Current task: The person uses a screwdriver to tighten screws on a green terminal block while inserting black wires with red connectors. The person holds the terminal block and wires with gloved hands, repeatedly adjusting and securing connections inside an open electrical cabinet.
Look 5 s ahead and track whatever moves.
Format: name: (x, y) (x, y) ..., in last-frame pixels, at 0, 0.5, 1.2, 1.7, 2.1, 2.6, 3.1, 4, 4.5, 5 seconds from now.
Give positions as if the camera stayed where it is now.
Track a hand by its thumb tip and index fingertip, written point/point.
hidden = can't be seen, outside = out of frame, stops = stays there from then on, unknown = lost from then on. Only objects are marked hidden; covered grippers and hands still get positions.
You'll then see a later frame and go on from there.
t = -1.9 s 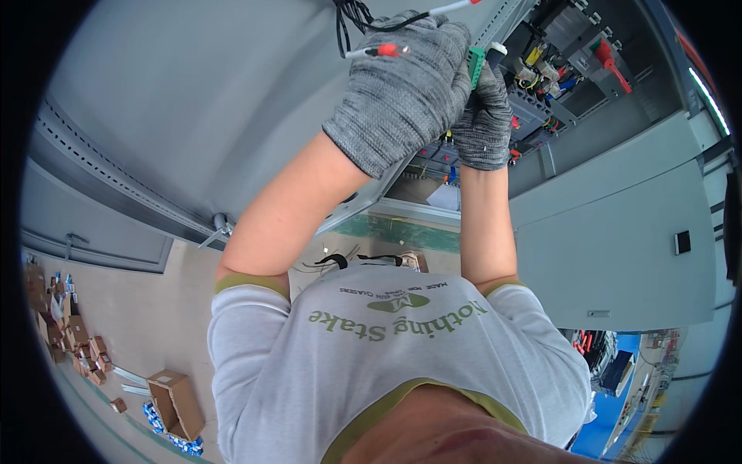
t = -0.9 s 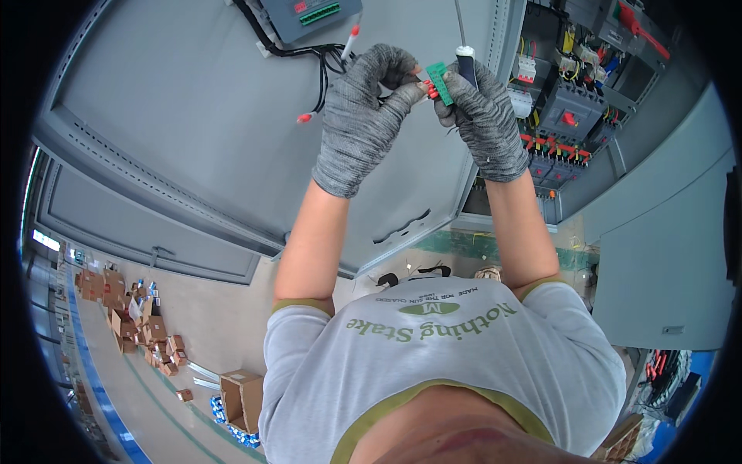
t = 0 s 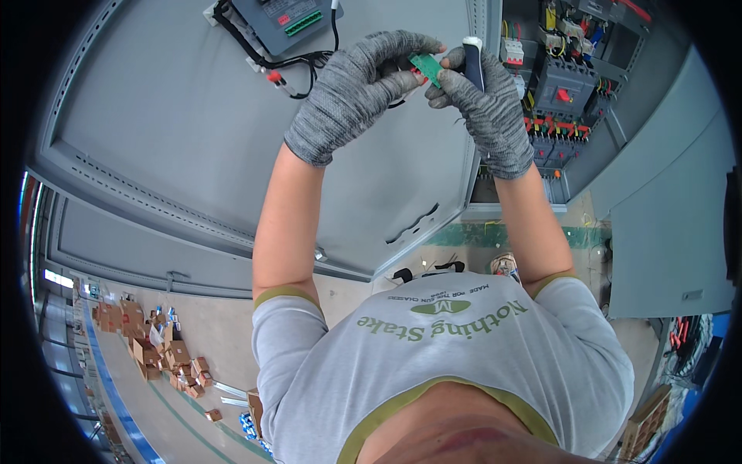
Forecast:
screwdriver with dark blue and white handle: (472, 45) (470, 43) (512, 88) (484, 78) (482, 71) (483, 65) (477, 67) (482, 81) (492, 84) (493, 96)
bunch of black wires with red connectors: (315, 61) (302, 61) (307, 64) (316, 61) (322, 63) (319, 63) (320, 65) (327, 64) (333, 60) (332, 60)
left hand: (422, 80)/(433, 45) (423, 82)/(429, 61) (421, 80)/(433, 61) (425, 75)/(435, 60) (430, 72)/(434, 54) (429, 69)/(437, 52) (435, 74)/(436, 55) (433, 70)/(443, 54) (432, 70)/(443, 57) (427, 62)/(440, 50)
right hand: (443, 71)/(442, 62) (440, 68)/(439, 63) (552, 122)/(550, 97) (521, 114)/(496, 85) (515, 104)/(491, 52) (515, 94)/(485, 34) (501, 99)/(474, 41) (526, 109)/(502, 77) (513, 99)/(509, 78) (501, 107)/(487, 76)

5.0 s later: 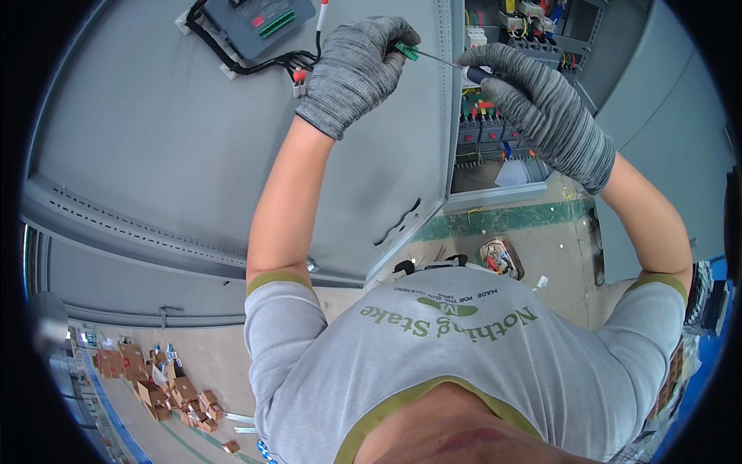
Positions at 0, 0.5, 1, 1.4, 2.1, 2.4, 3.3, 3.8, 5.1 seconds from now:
green terminal block: (406, 51) (416, 52) (428, 45) (421, 50) (403, 51) (402, 51) (404, 51) (401, 56) (406, 68)
screwdriver with dark blue and white handle: (472, 73) (465, 30) (438, 33) (437, 37) (426, 35) (424, 36) (425, 35) (424, 35) (433, 47)
bunch of black wires with red connectors: (301, 61) (305, 61) (331, 76) (330, 81) (369, 81) (375, 80) (374, 76) (363, 77) (339, 96)
left hand: (398, 52)/(410, 38) (416, 60)/(415, 21) (384, 116)/(376, 96) (360, 76)/(308, 65) (362, 67)/(359, 59) (374, 70)/(368, 62) (373, 59)/(371, 51) (375, 64)/(372, 59) (369, 84)/(373, 71)
right hand: (482, 82)/(463, 54) (451, 52)/(453, 49) (435, 39)/(429, 45) (433, 42)/(429, 50) (414, 44)/(404, 53) (412, 46)/(402, 55) (416, 41)/(409, 51) (414, 45)/(405, 58) (416, 59)/(410, 70)

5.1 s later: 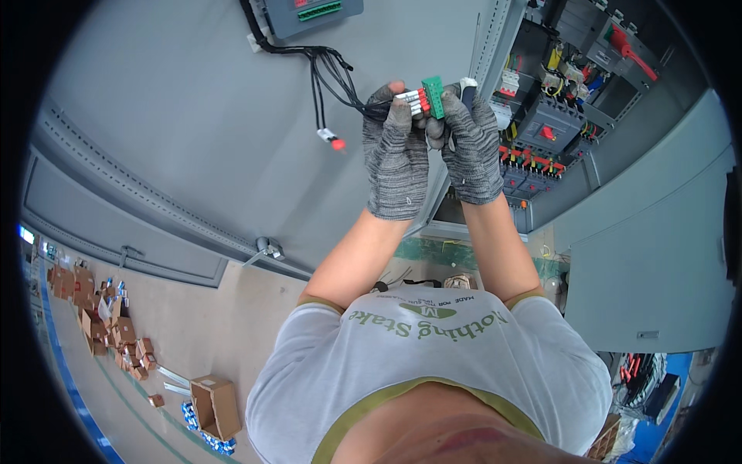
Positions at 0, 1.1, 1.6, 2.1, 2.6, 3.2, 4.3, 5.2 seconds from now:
green terminal block: (434, 97) (444, 104) (451, 93) (452, 92) (402, 98) (409, 102) (415, 99) (418, 98)
screwdriver with dark blue and white handle: (468, 86) (522, 115) (516, 148) (509, 139) (488, 123) (468, 142) (468, 149) (474, 141)
bunch of black wires with red connectors: (357, 102) (362, 93) (369, 90) (366, 87) (318, 100) (322, 105) (322, 97) (330, 102)
left hand: (391, 102)/(399, 89) (416, 96)/(432, 90) (421, 87)/(443, 78) (427, 86)/(444, 80) (380, 95)/(398, 87) (398, 108)/(403, 99) (406, 105)/(410, 100) (398, 97)/(410, 90)
right hand: (446, 92)/(437, 100) (523, 140)/(523, 123) (533, 195)/(536, 165) (522, 175)/(524, 135) (479, 163)/(504, 123) (450, 175)/(489, 134) (464, 188)/(482, 161) (495, 182)/(495, 151)

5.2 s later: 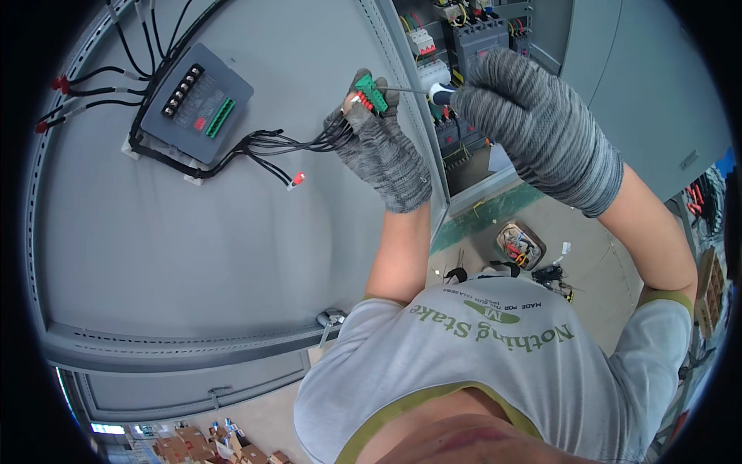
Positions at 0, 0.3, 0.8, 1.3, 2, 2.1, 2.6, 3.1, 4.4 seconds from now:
screwdriver with dark blue and white handle: (439, 94) (438, 91) (447, 92) (460, 90) (448, 102) (446, 99) (454, 96) (443, 111) (432, 114)
right hand: (481, 116)/(462, 89) (468, 109)/(459, 79) (467, 125)/(466, 69) (486, 111)/(488, 76) (484, 128)/(461, 101) (483, 126)/(458, 100) (476, 108)/(450, 74) (454, 117)/(424, 88) (472, 139)/(431, 107)

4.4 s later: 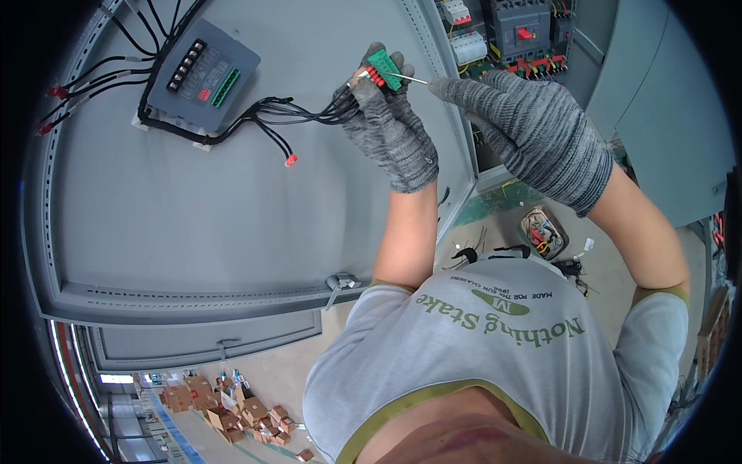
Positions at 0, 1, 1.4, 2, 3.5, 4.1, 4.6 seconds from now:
green terminal block: (385, 70) (386, 70) (386, 73) (383, 71) (356, 59) (365, 71) (368, 78)
screwdriver with dark blue and white handle: (446, 89) (461, 85) (462, 89) (457, 105) (377, 45) (399, 55) (377, 47)
bunch of black wires with red connectors: (311, 115) (309, 116) (308, 118) (307, 117) (331, 112) (281, 115) (327, 123)
left hand: (361, 81)/(368, 66) (364, 81)/(373, 66) (364, 81)/(374, 67) (365, 77)/(374, 60) (309, 99)/(299, 90) (342, 122)/(326, 116) (335, 115)/(320, 114)
right hand: (489, 120)/(445, 82) (495, 118)/(439, 79) (491, 117)/(437, 83) (462, 104)/(434, 86) (356, 68)/(356, 66) (371, 87)/(362, 58) (354, 81)/(353, 71)

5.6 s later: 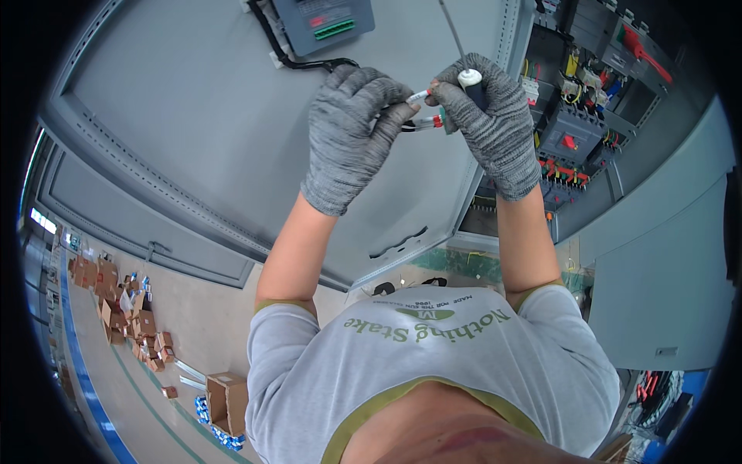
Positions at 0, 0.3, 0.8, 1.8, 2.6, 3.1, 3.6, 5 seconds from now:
green terminal block: (444, 118) (444, 131) (457, 110) (461, 99) (458, 102) (450, 108) (450, 123) (459, 108)
screwdriver with dark blue and white handle: (470, 80) (476, 123) (485, 98) (486, 89) (491, 87) (484, 96) (487, 112) (539, 171)
bunch of black wires with red connectors: (400, 119) (404, 124) (421, 116) (419, 113) (411, 120) (372, 110) (374, 112) (380, 103)
left hand: (407, 103)/(403, 93) (407, 113)/(402, 100) (407, 117)/(413, 100) (410, 102)/(417, 81) (425, 96)/(418, 89) (421, 168)/(414, 151) (422, 106)/(431, 119) (436, 97)/(447, 92)
right hand: (437, 91)/(438, 86) (448, 126)/(451, 106) (461, 98)/(457, 106) (466, 86)/(463, 95) (463, 84)/(462, 94) (455, 94)/(454, 102) (458, 109)/(459, 118) (541, 208)/(548, 185)

